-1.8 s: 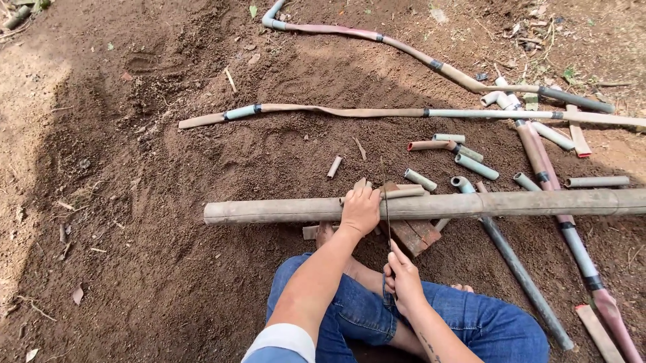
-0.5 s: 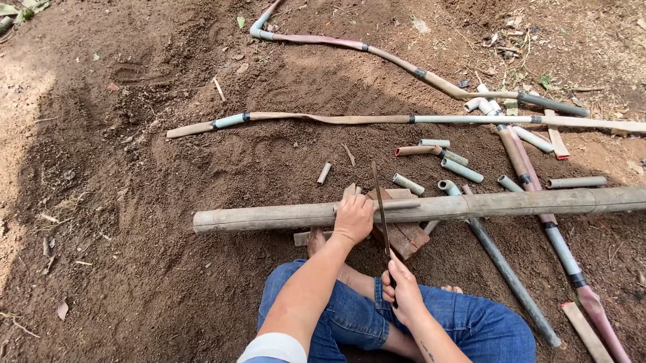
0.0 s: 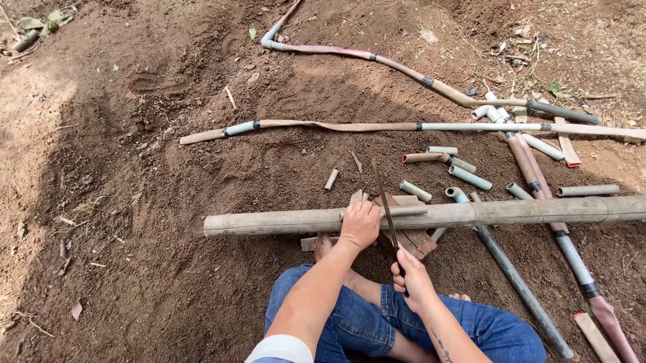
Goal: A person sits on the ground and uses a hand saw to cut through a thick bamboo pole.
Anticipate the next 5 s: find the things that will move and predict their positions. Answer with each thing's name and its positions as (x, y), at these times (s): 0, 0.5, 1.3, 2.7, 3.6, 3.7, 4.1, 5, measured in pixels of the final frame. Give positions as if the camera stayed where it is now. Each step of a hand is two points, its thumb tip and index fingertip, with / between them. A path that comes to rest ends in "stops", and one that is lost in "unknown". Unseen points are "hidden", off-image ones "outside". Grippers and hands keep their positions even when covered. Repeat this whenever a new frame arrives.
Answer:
hand saw with dark handle: (390, 222) (390, 215) (392, 221) (384, 219) (387, 216) (387, 216) (410, 223) (389, 214)
right hand: (402, 254)/(396, 242) (401, 248)/(396, 236) (405, 258)/(400, 247) (394, 247)/(390, 236) (398, 255)/(392, 246) (399, 246)/(393, 240) (415, 265)/(411, 255) (398, 269)/(401, 241)

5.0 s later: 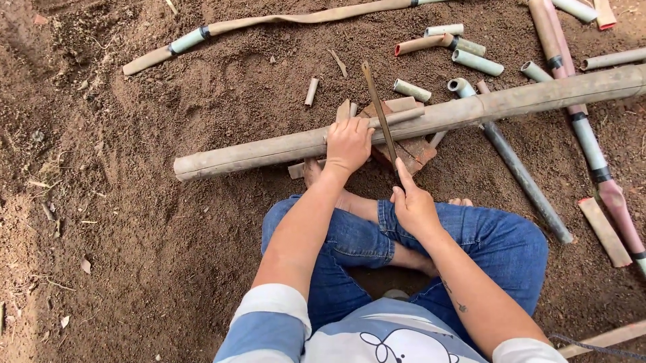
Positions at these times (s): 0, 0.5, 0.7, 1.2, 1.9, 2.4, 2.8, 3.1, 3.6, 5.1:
hand saw with dark handle: (386, 129) (383, 139) (381, 135) (380, 128) (382, 129) (386, 135) (380, 119) (385, 131) (388, 142) (384, 133)
right hand: (400, 189)/(402, 158) (398, 200)/(398, 168) (396, 191)/(395, 159) (398, 188)/(397, 157) (399, 186)/(400, 155) (390, 199)/(402, 159) (381, 182)/(396, 141) (385, 197)/(401, 158) (387, 205)/(404, 166) (383, 202)/(401, 162)

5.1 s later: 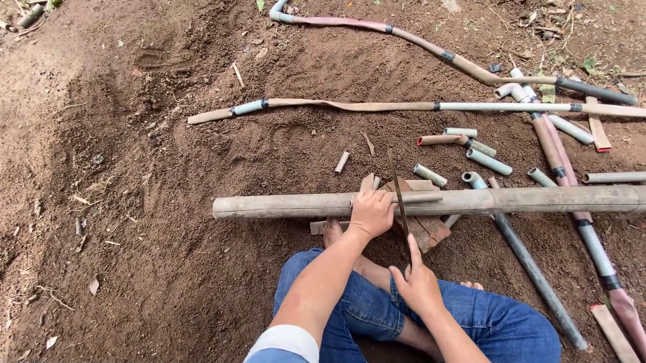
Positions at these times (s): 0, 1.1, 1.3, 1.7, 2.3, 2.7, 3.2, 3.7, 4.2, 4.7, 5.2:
hand saw with dark handle: (402, 207) (400, 200) (406, 222) (400, 200) (401, 206) (400, 202) (403, 207) (405, 216) (404, 218) (402, 216) (401, 207)
right hand: (394, 271)/(415, 236) (392, 257)/(414, 221) (397, 284)/(420, 249) (392, 261)/(413, 226) (390, 266)/(413, 230) (393, 257)/(412, 222) (395, 268)/(417, 232) (393, 277)/(418, 244) (392, 280)/(416, 247) (390, 278)/(413, 243) (390, 269)/(412, 234)

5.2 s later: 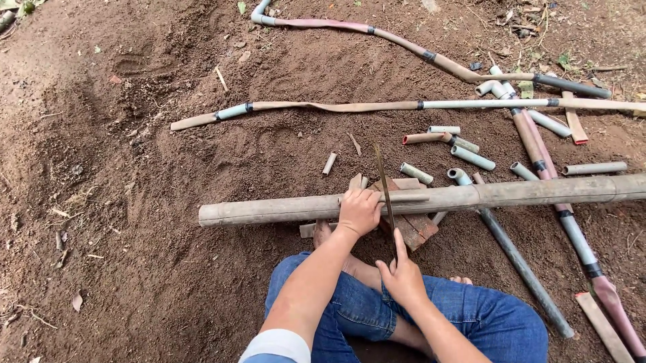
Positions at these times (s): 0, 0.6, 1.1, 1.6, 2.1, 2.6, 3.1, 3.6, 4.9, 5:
hand saw with dark handle: (389, 205) (387, 206) (386, 208) (386, 200) (387, 200) (390, 208) (390, 220) (392, 222) (389, 216) (389, 210)
right hand: (380, 266)/(400, 231) (380, 267)/(398, 230) (379, 265)/(397, 228) (380, 254)/(396, 220) (381, 255)/(399, 217) (380, 267)/(400, 230) (381, 276)/(399, 243) (382, 280)/(401, 247) (380, 277)/(401, 241) (380, 269)/(400, 232)

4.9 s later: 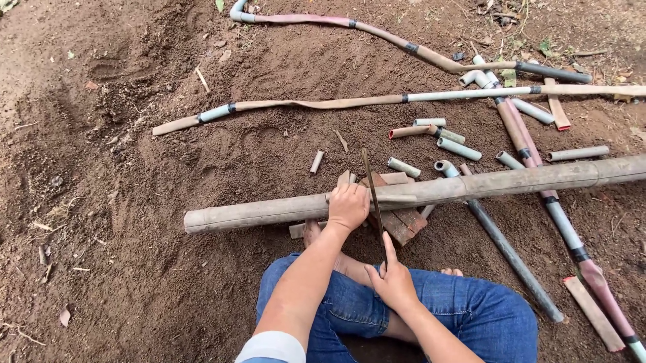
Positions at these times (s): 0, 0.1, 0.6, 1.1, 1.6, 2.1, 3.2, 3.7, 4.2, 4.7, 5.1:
hand saw with dark handle: (376, 208) (376, 202) (381, 211) (377, 203) (377, 200) (385, 195) (386, 193) (384, 194) (389, 200) (398, 203) (387, 200)
left hand: (368, 191)/(362, 192) (368, 191)/(361, 191) (370, 190)/(363, 190) (370, 188)/(365, 189) (373, 189)/(361, 192) (375, 195)/(359, 193) (376, 206)/(370, 194) (373, 197)/(368, 188) (370, 195)/(365, 190) (371, 190)/(363, 185) (373, 187)/(362, 194)
right hand: (370, 269)/(389, 233) (369, 260)/(388, 223) (373, 273)/(393, 236) (372, 264)/(390, 226) (374, 257)/(389, 223) (379, 248)/(396, 214) (380, 247)/(395, 212) (379, 244)/(391, 211) (383, 252)/(397, 216) (391, 254)/(407, 225) (399, 256)/(402, 227)

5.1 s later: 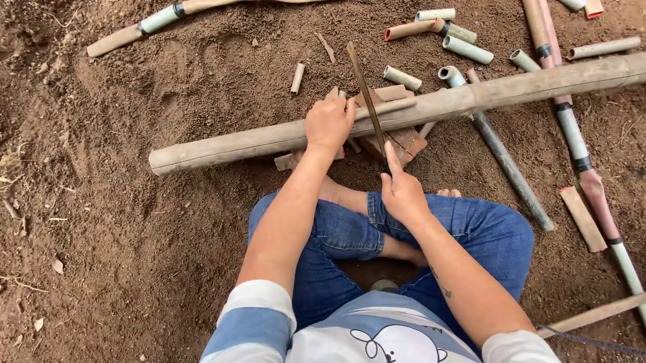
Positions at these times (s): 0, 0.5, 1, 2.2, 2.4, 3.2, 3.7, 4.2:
hand saw with dark handle: (372, 113) (370, 124) (372, 123) (378, 133) (367, 114) (365, 113) (369, 119) (371, 117)
right hand: (387, 174)/(390, 143) (386, 187)/(388, 155) (391, 188)/(391, 156) (390, 191)/(395, 158) (381, 165)/(385, 130) (368, 172)/(380, 133) (373, 182)/(385, 140) (375, 178)/(386, 136)

